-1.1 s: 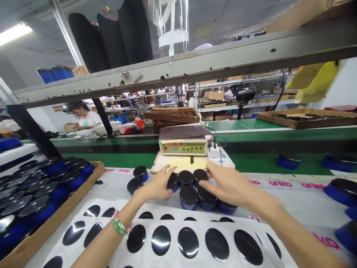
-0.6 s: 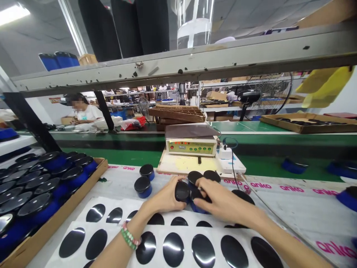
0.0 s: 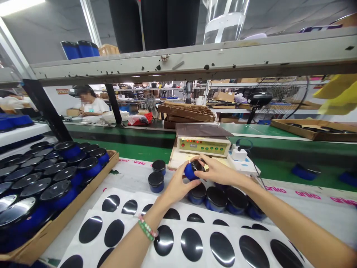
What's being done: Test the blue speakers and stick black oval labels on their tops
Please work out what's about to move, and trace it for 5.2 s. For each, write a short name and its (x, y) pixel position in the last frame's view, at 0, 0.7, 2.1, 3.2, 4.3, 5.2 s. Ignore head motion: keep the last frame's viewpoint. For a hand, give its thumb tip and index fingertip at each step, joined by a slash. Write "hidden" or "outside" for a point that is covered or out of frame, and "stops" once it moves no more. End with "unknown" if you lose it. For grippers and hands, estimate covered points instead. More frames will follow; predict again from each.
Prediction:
blue speaker with black top: (192, 170) (188, 170) (143, 168) stops
blue speaker with black top: hidden hidden (220, 170) (170, 182) (160, 183) (160, 183)
blue speaker with black top: (156, 182) (156, 182) (156, 182) (139, 182) stops
blue speaker with black top: (197, 193) (197, 193) (197, 193) (197, 193) (197, 193) (221, 198)
blue speaker with black top: (216, 199) (216, 199) (216, 199) (216, 199) (216, 199) (235, 200)
left hand: (198, 180)/(191, 161) (196, 180)/(188, 162) (211, 186)/(209, 161) (142, 174)/(135, 163) (188, 185)/(196, 168) (229, 215)/(223, 186)
right hand: (197, 171)/(195, 164) (188, 167)/(187, 164) (220, 165)/(218, 164) (164, 175)/(166, 173) (303, 161)/(322, 166) (247, 214)/(245, 202)

